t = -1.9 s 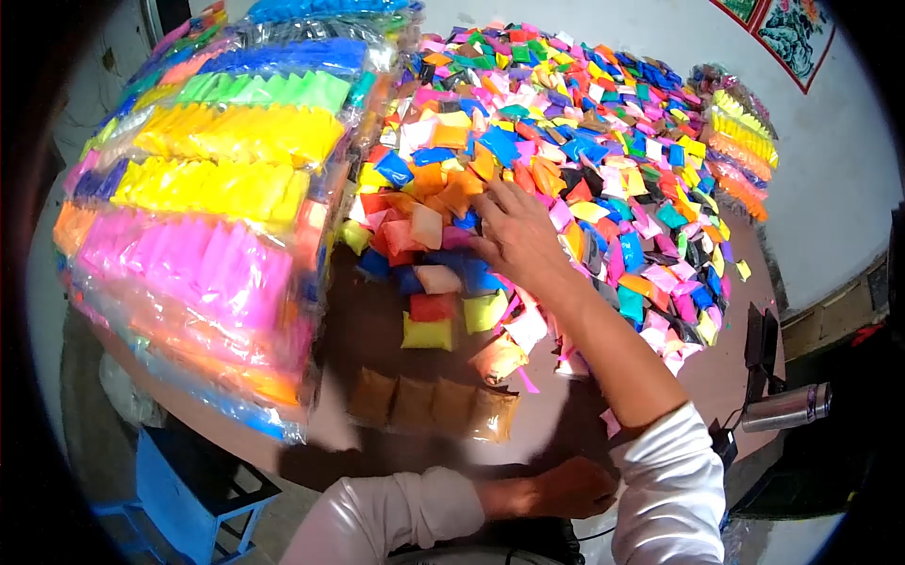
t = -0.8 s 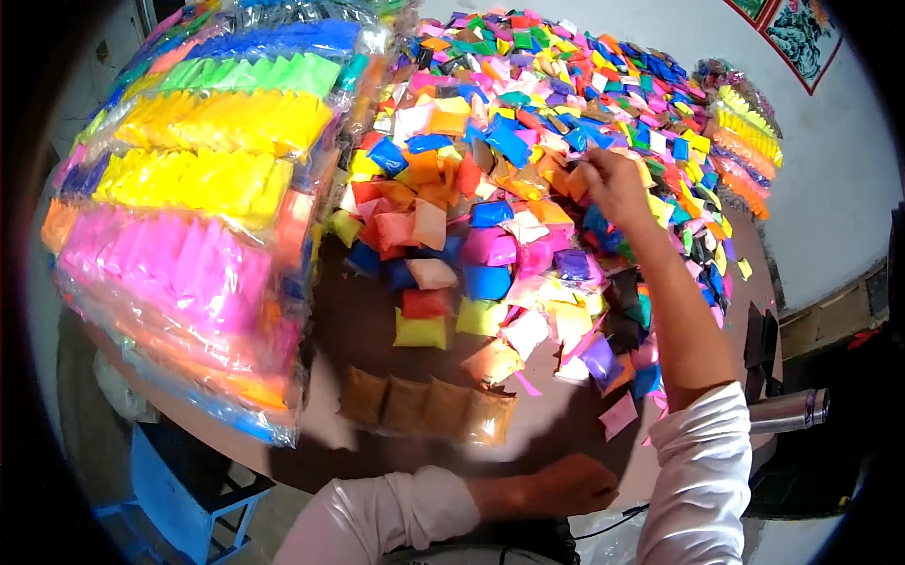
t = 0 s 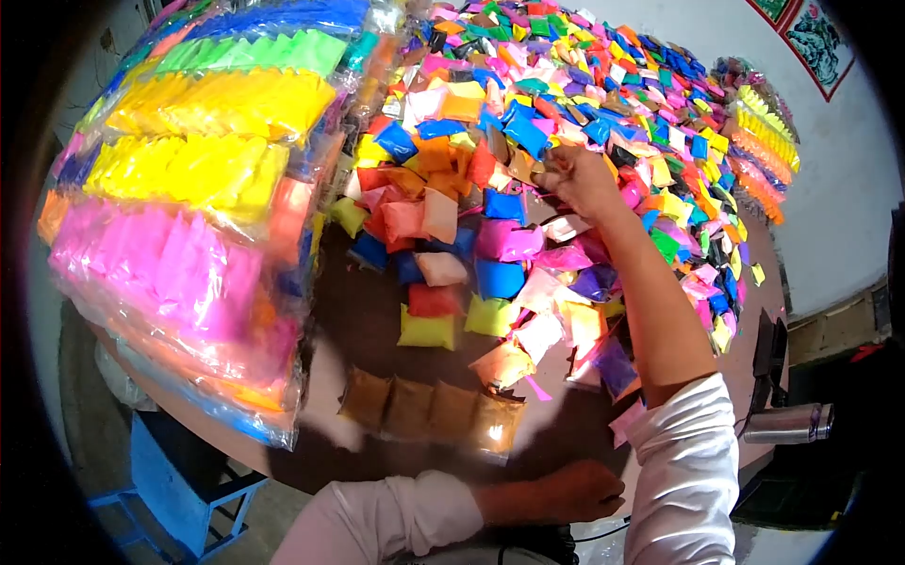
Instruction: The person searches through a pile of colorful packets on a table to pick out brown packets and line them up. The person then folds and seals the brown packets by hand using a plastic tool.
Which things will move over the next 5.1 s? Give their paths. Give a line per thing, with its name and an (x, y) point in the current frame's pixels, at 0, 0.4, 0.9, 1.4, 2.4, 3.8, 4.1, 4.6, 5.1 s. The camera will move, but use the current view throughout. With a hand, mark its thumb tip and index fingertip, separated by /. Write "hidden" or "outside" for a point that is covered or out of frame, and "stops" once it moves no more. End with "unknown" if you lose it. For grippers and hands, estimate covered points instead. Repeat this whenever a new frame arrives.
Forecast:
brown packet: (525, 167) (523, 158) (616, 256) (632, 465) (614, 480) (620, 484) (629, 483) stops
brown packet: hidden hidden (622, 309) (564, 389) stops
left hand: (615, 503)/(598, 499) (618, 502)/(607, 499) (624, 503)/(604, 498) (617, 465)/(614, 476) (611, 482)/(606, 483) (614, 484)/(605, 475) (617, 487)/(604, 483) (615, 494)/(596, 492) (615, 489)/(601, 498)
right hand: (540, 175)/(553, 165) (542, 175)/(548, 175) (633, 285)/(621, 288) (659, 447)/(644, 445) (658, 369)/(673, 335) (620, 490)/(617, 481) (638, 488)/(631, 480) (650, 483)/(637, 483) (624, 499)/(641, 480)

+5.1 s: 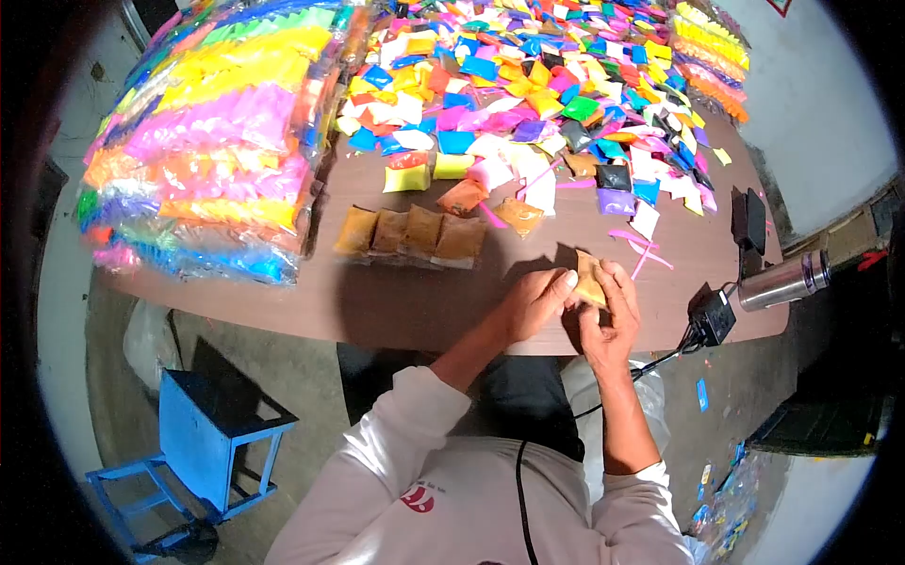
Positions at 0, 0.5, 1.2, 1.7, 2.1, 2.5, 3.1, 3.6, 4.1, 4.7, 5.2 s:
brown packet: (590, 280) (588, 286) (595, 291) (599, 298) (600, 298) (599, 299) (611, 305) (597, 302) stops
left hand: (572, 276)/(568, 301) (582, 296)/(562, 300) (578, 310)/(567, 311) (578, 314)/(569, 313) (580, 316)/(571, 315) (584, 310)/(567, 311) (582, 303)/(568, 308) stops
right hand: (593, 302)/(599, 271) (607, 286)/(598, 281) (605, 285)/(598, 272) (601, 288)/(598, 280) (605, 288)/(598, 281) (609, 291)/(602, 285) (633, 314)/(610, 277) (605, 289)/(603, 291) (605, 290)/(599, 289) (604, 289)/(595, 291) (608, 296)/(598, 283)

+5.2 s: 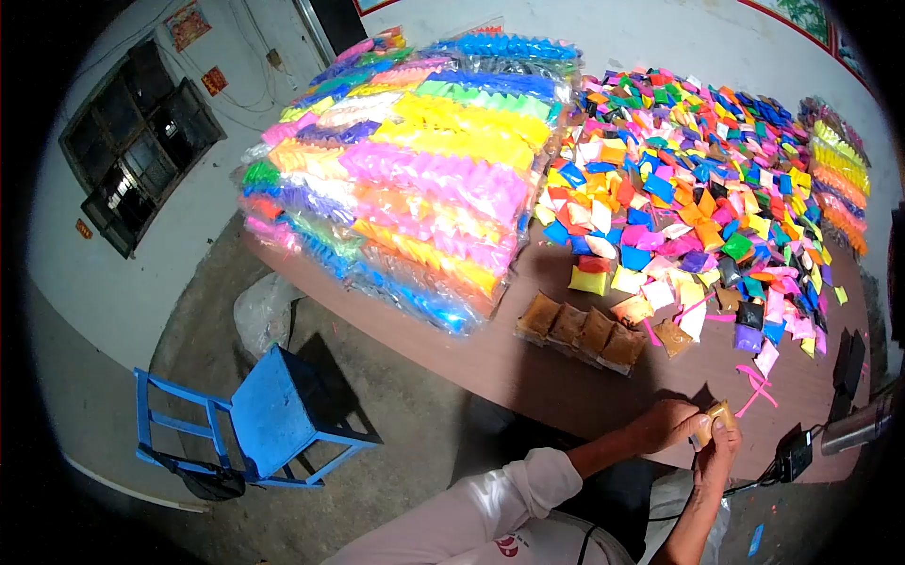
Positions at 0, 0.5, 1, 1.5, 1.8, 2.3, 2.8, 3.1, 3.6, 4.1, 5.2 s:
brown packet: (713, 421) (712, 423) (714, 423) (714, 422) (716, 421) (715, 423) (715, 418) (715, 421) (721, 429) (707, 425) (658, 458)
left hand: (700, 421)/(689, 425) (696, 425)/(684, 427) (698, 422)/(684, 426) (699, 422)/(684, 424) (703, 421)/(686, 426) (700, 424)/(684, 428) (698, 426)/(683, 427) (698, 424)/(687, 425) (700, 424)/(686, 427) (694, 427)/(680, 430) (644, 456)/(637, 480)
right hand: (721, 420)/(717, 407) (720, 416)/(717, 404) (721, 414)/(713, 408) (715, 418)/(709, 411) (720, 414)/(711, 414) (717, 416)/(711, 408) (716, 419)/(714, 407) (713, 425)/(715, 407) (731, 428)/(724, 417) (714, 416)/(704, 425) (746, 408)/(752, 411)

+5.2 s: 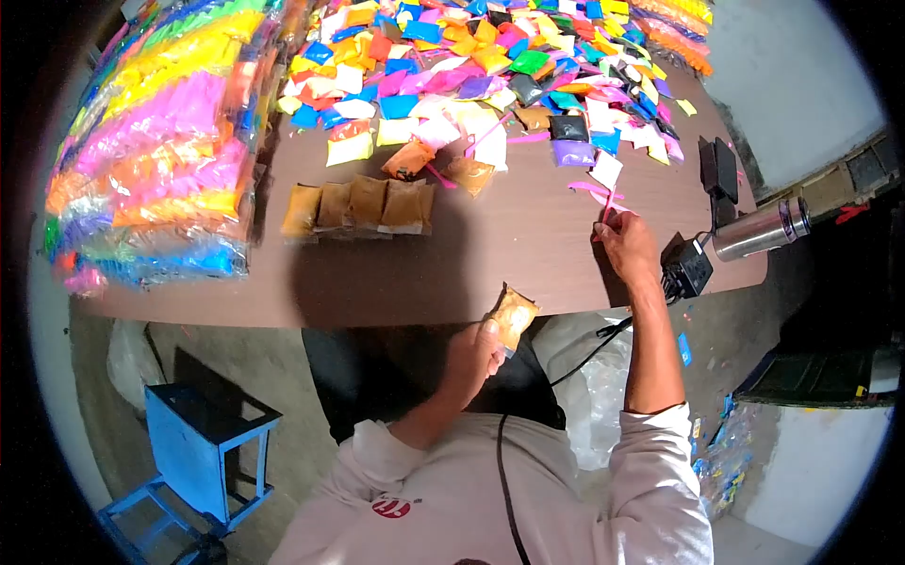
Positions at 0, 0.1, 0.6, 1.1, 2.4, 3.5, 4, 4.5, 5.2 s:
brown packet: (512, 316) (512, 315) (511, 313) (513, 310) (513, 304) (509, 304) (513, 302) (508, 304) (510, 293)
pink plastic tool: (608, 205) (608, 204) (584, 221) (581, 231) (572, 299) (570, 287) (559, 265) (557, 261) (561, 308)
left hand: (491, 320)/(501, 348) (491, 321)/(499, 348) (492, 318)/(499, 348) (493, 316)/(501, 346) (508, 321)/(518, 338) (505, 316)/(514, 341) (511, 329)/(517, 354) (482, 307)/(519, 346) (512, 311)/(525, 346)
right hand: (601, 228)/(611, 230) (603, 230)/(612, 231) (601, 248)/(609, 245) (590, 258)/(589, 245) (552, 293)/(559, 294) (553, 283)/(559, 286) (531, 275)/(529, 279) (542, 276)/(538, 277) (531, 308)/(536, 305)

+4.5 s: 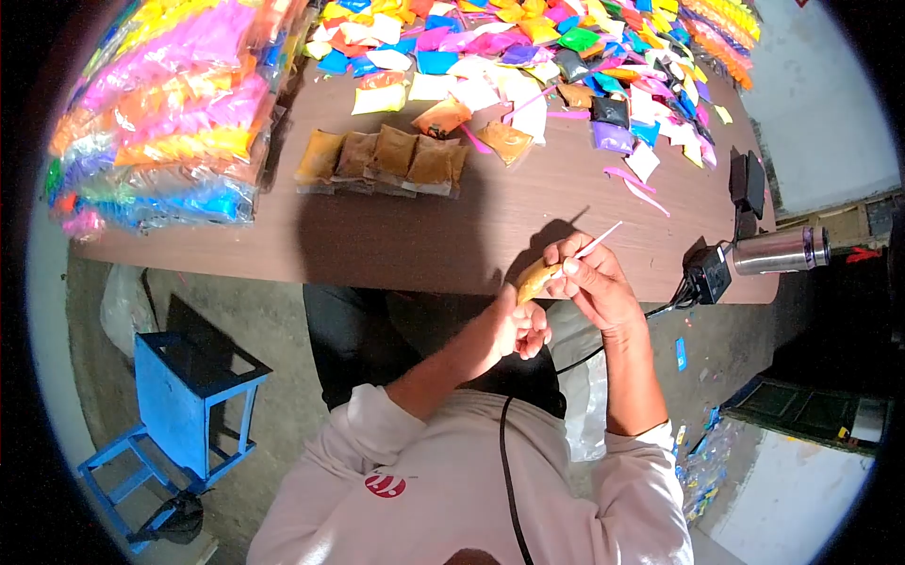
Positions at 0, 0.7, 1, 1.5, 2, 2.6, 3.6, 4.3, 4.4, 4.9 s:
brown packet: (534, 282) (533, 272) (535, 270) (532, 272) (532, 272) (538, 270) (477, 175) (487, 188) stops
brown packet: (505, 140) (505, 140) (505, 140) (505, 140) (505, 140) (505, 140) (505, 140) (526, 139) (554, 170) (553, 262)
pink plastic tool: (593, 244) (589, 294) (585, 287) (588, 278) (583, 250) (604, 275) (517, 177) (585, 156) (617, 196) (621, 279)
left hand: (505, 282)/(538, 328) (534, 291)/(542, 329) (533, 291)/(539, 330) (532, 289)/(534, 329) (536, 289)/(539, 328) (534, 289)/(535, 330) (494, 303)/(488, 328) (513, 322)/(502, 342) (514, 318)/(510, 345) (534, 288)/(543, 321)
right hand: (575, 259)/(569, 259) (555, 290)/(561, 288) (556, 275)/(564, 278) (559, 270)/(566, 269) (552, 251)/(557, 257) (583, 266)/(586, 272) (490, 181)/(497, 184) (543, 153)/(547, 161) (573, 186)/(575, 194) (588, 282)/(587, 286)

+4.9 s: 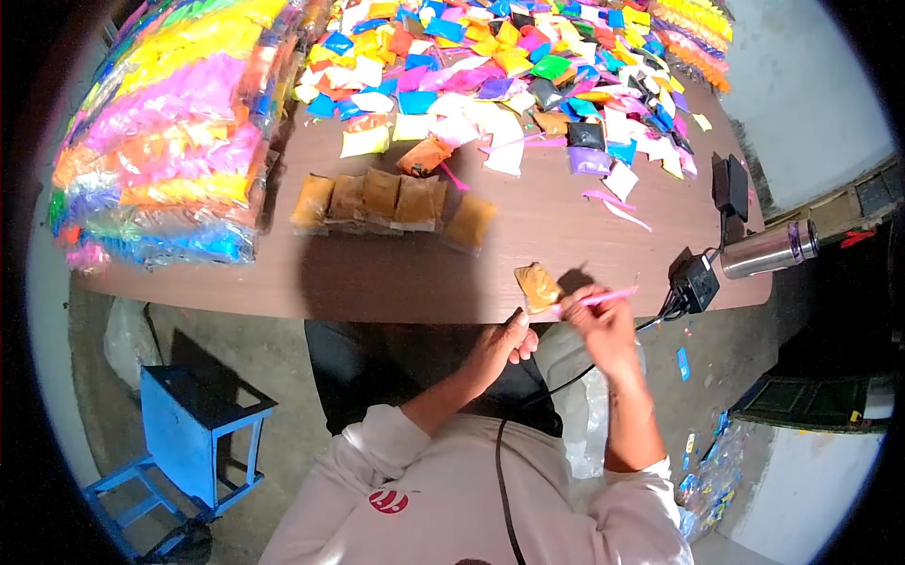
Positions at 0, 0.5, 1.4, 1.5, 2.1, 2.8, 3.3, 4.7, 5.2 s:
brown packet: (537, 287) (550, 281) (536, 318) (536, 321) (541, 322) (539, 322) (542, 321) (547, 326) (549, 334)
pink plastic tool: (600, 298) (635, 219) stops
left hand: (520, 313)/(532, 344) (518, 319)/(528, 349) (531, 338)/(539, 352) (529, 344)/(534, 360) (525, 338)/(527, 372) (521, 335)/(525, 371) (521, 334)/(528, 371) (514, 332)/(521, 372) (525, 341)/(531, 371)
right hand: (570, 304)/(570, 307) (631, 226)/(642, 229) (545, 322)/(548, 322) (545, 319)/(545, 322) (544, 318)/(536, 327) (555, 314)/(546, 325) (543, 329)/(532, 337) (558, 323)/(558, 318) (547, 322)/(536, 334)

